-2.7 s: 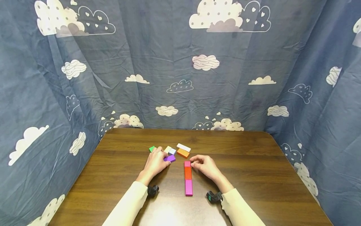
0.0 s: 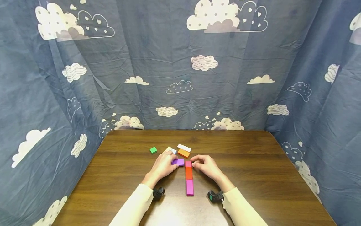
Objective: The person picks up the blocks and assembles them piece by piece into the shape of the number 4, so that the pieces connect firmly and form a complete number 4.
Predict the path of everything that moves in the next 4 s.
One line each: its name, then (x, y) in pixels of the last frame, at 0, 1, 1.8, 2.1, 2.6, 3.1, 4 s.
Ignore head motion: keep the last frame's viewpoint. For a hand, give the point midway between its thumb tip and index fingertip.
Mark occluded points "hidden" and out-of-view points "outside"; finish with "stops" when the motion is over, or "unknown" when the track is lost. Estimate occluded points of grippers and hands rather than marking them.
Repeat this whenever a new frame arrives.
right hand: (197, 162) (196, 164) (196, 163) (196, 163) (196, 163) (196, 163) (192, 152)

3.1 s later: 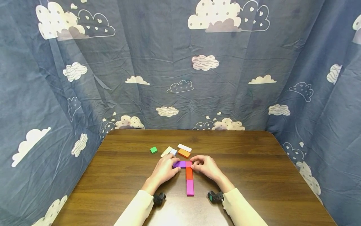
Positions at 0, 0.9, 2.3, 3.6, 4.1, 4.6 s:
orange rectangular block: (184, 153) (184, 153) (185, 153) (195, 153) (200, 160) (199, 163)
right hand: (196, 163) (193, 152) (191, 154) (202, 154) (207, 160) (207, 163)

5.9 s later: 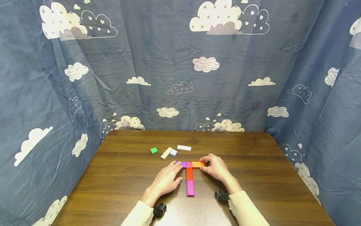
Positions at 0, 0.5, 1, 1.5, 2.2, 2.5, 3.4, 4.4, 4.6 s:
right hand: (205, 165) (205, 165) (205, 165) (205, 165) (207, 157) (202, 146) (193, 149) stops

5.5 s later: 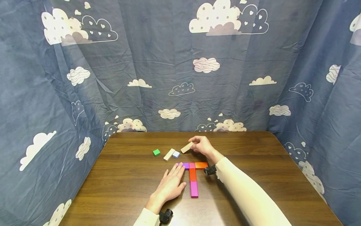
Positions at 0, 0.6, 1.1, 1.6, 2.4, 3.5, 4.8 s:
long cream wooden block: (187, 148) (190, 149) (191, 151) (192, 154) stops
right hand: (195, 145) (195, 143) (196, 144) (196, 147) (196, 151) (196, 151) (199, 152)

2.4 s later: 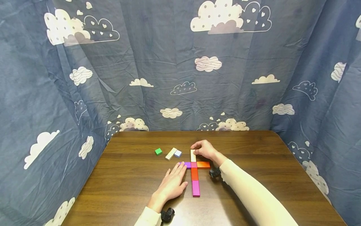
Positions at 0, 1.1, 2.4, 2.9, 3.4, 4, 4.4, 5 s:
right hand: (198, 151) (197, 150) (201, 151) (206, 156) (209, 161) stops

